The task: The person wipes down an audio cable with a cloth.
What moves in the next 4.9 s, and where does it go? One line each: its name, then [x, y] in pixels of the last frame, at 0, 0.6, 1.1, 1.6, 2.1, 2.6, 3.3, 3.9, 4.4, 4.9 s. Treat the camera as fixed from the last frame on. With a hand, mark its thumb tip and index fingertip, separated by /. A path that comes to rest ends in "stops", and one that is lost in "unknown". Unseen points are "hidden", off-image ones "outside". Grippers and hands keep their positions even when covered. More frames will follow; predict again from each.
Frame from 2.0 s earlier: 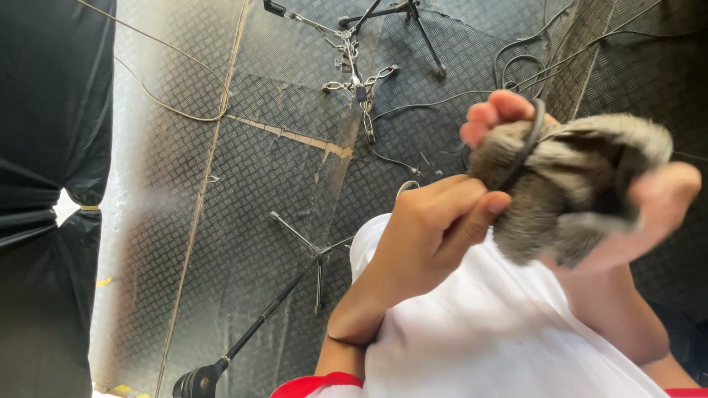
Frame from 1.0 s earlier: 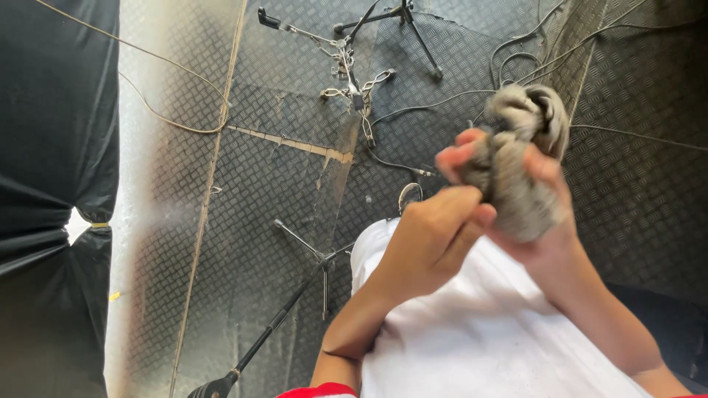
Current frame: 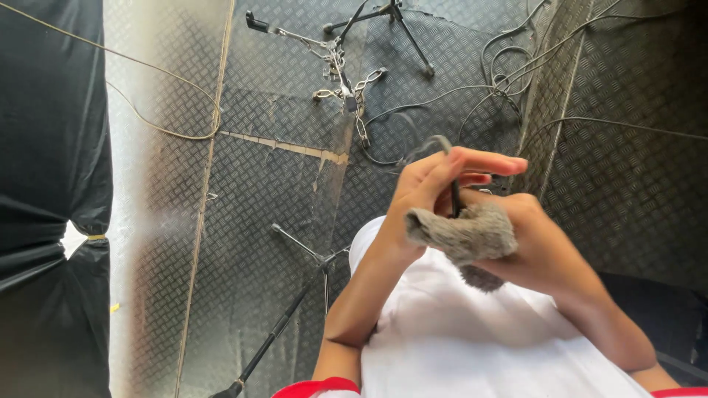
gray fuzzy cloth: [467, 238] [474, 220] [503, 234] [523, 215] [512, 194] [509, 184] [545, 156] [568, 210] [598, 191] [529, 196]
black audio cable: [455, 188] [433, 169] [433, 180] [441, 220] [460, 212] [477, 193] [502, 117] [521, 174] [449, 184] [465, 185]
left hand: [453, 153]/[497, 176] [426, 177]/[449, 103] [460, 190]/[502, 168] [416, 196]/[478, 218] [450, 226]/[456, 271] [475, 235]/[467, 242] [476, 209]/[477, 196] [449, 184]/[490, 181] [437, 184]/[478, 200] [478, 216]/[484, 235]
right hand: [452, 249]/[452, 222] [433, 237]/[477, 156] [464, 240]/[472, 190] [467, 255]/[459, 196] [572, 199]/[474, 173] [546, 138]/[460, 169] [502, 170]/[490, 138] [552, 235]/[498, 201] [529, 209]/[521, 160] [526, 179]/[497, 167]

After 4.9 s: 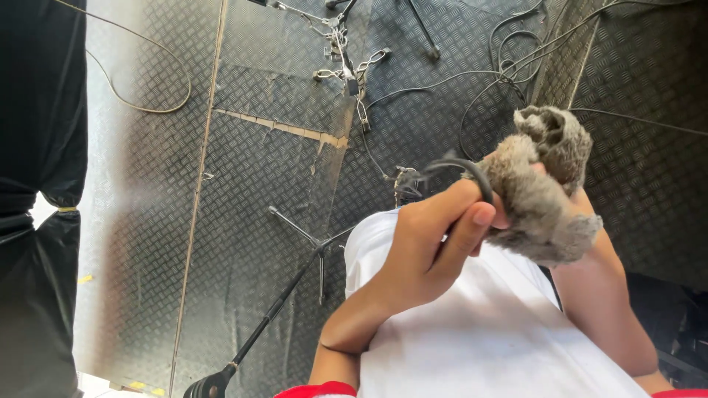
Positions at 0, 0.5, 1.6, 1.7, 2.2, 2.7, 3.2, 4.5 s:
gray fuzzy cloth: [540, 186] [484, 185] [561, 218] [600, 176] [603, 209] [616, 210] [502, 235] [487, 229]
black audio cable: [478, 177] [464, 187] [420, 163] [433, 182] [485, 194] [489, 197] [456, 216] [418, 181]
left hand: [492, 210]/[496, 229] [477, 222]/[447, 235] [429, 180]/[468, 232] [408, 181]/[449, 242] [486, 248]/[479, 249] [445, 221]/[448, 217] [448, 225]/[466, 192] [448, 237]/[410, 266]
right hand: [538, 168]/[506, 155] [486, 176]/[441, 160] [526, 245]/[529, 227] [579, 186]/[558, 161] [560, 235]/[558, 153] [549, 187]/[568, 148] [462, 230]/[463, 147] [463, 257]/[447, 217]

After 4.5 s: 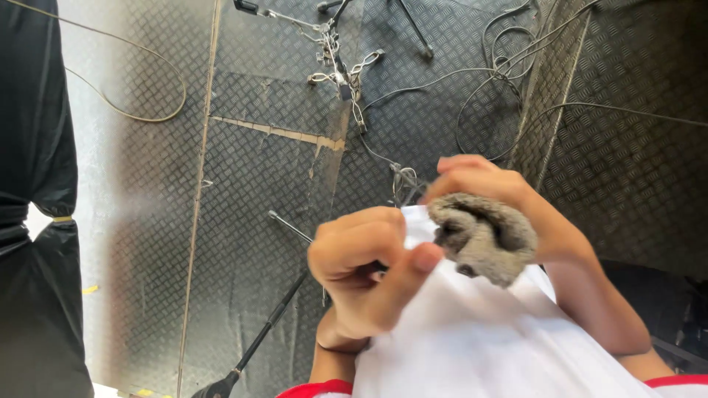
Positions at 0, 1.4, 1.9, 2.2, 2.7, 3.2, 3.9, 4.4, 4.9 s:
gray fuzzy cloth: [482, 237] [507, 231] [488, 173] [444, 225] [427, 215] [585, 178] [515, 213] [599, 222] [566, 208]
black audio cable: [412, 190] [461, 243] [416, 249] [405, 251] [384, 210] [469, 164] [446, 135] [519, 197] [460, 199]
left hand: [443, 248]/[405, 277] [488, 265]/[430, 280] [413, 286]/[369, 295] [390, 261]/[364, 276] [354, 211]/[353, 239] [465, 232]/[444, 196] [459, 186]/[459, 179] [412, 178]/[401, 156] [456, 218]/[449, 212]
right hand: [458, 265]/[442, 225] [461, 215]/[465, 187] [475, 197]/[445, 145] [429, 254]/[396, 207] [411, 222]/[400, 175] [494, 197]/[508, 152] [467, 199]/[504, 156] [654, 176]/[687, 142] [490, 193]/[525, 143]

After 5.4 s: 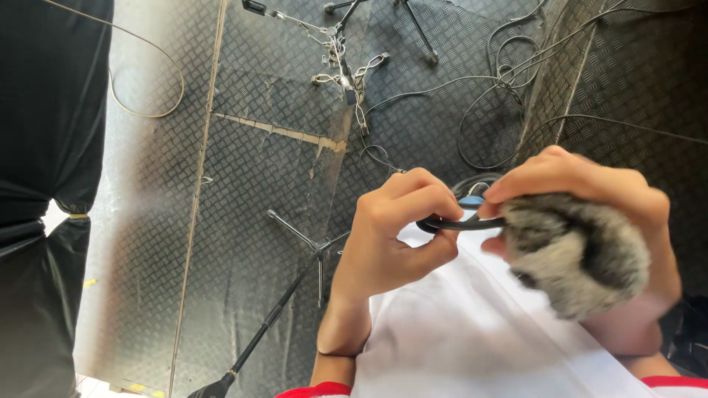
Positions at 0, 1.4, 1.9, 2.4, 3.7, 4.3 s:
gray fuzzy cloth: [575, 252] [540, 149] [569, 97] [477, 181] [566, 102] [552, 158]
black audio cable: [465, 224] [456, 148] [478, 144] [428, 175] [462, 131] [461, 175]
left hand: [453, 226]/[455, 214] [467, 156]/[457, 147] [430, 139]/[424, 156] [456, 177]/[441, 165] [424, 171]/[422, 173] [430, 147]/[423, 167]
right hand: [490, 231]/[511, 182] [508, 171]/[468, 125] [561, 129]/[492, 60] [503, 169]/[416, 148] [506, 114]/[475, 94] [520, 186]/[476, 155]

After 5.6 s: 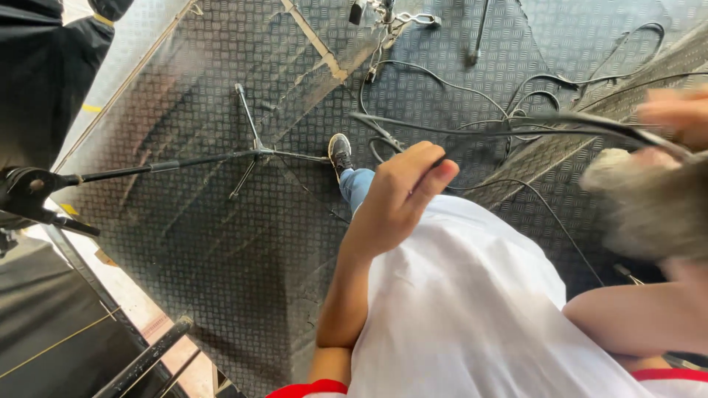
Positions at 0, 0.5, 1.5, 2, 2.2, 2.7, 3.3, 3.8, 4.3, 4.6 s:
gray fuzzy cloth: [653, 205] [602, 211] [528, 195] [522, 233] [569, 181] [493, 225] [506, 200] [454, 196] [528, 208] [532, 203]
black audio cable: [520, 127] [511, 149] [498, 180] [452, 188] [493, 130] [450, 207] [507, 213] [493, 206] [458, 199] [464, 186]
left hand: [456, 170]/[435, 177] [435, 170]/[422, 174] [450, 188]/[441, 193] [451, 203]/[436, 203] [413, 158]/[402, 182] [456, 211]/[455, 198] [473, 234]/[451, 227] [433, 205]/[426, 145] [462, 219]/[469, 156] [428, 180]/[450, 153]
right hand: [568, 260]/[546, 175] [487, 243]/[493, 176] [548, 201]/[581, 65] [519, 256]/[497, 174] [514, 256]/[493, 164] [478, 234]/[442, 167] [463, 214]/[446, 147] [428, 197]/[425, 170] [471, 176]/[484, 172] [503, 159]/[503, 167]

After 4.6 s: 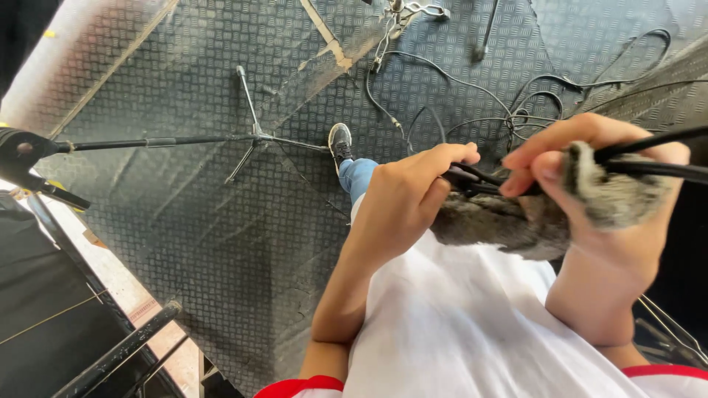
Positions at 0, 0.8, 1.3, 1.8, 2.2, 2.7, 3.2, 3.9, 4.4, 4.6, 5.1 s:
gray fuzzy cloth: [559, 205] [530, 215] [563, 161] [502, 193] [615, 222] [595, 190] [529, 176] [546, 174] [574, 116] [519, 120] [487, 153]
black audio cable: [485, 184] [490, 186] [465, 56] [435, 179] [525, 137] [526, 93] [457, 141] [452, 133] [455, 108] [476, 87] [434, 116]
left hand: [445, 175]/[470, 149] [437, 132]/[424, 150] [435, 173]/[443, 141] [435, 180]/[420, 135] [422, 148]/[412, 157] [413, 132]/[415, 136] [436, 158]/[440, 164] [394, 145]/[394, 138] [459, 144]/[478, 123] [490, 154]/[502, 131] [449, 126]/[452, 107]
right hand: [532, 157]/[528, 166] [472, 220]/[488, 181] [530, 157]/[552, 137] [489, 203]/[481, 160] [628, 196]/[605, 145] [635, 154]/[648, 118] [498, 179]/[502, 97] [514, 176]/[507, 141] [655, 118]/[592, 71] [564, 157]/[500, 105] [504, 198]/[468, 163]

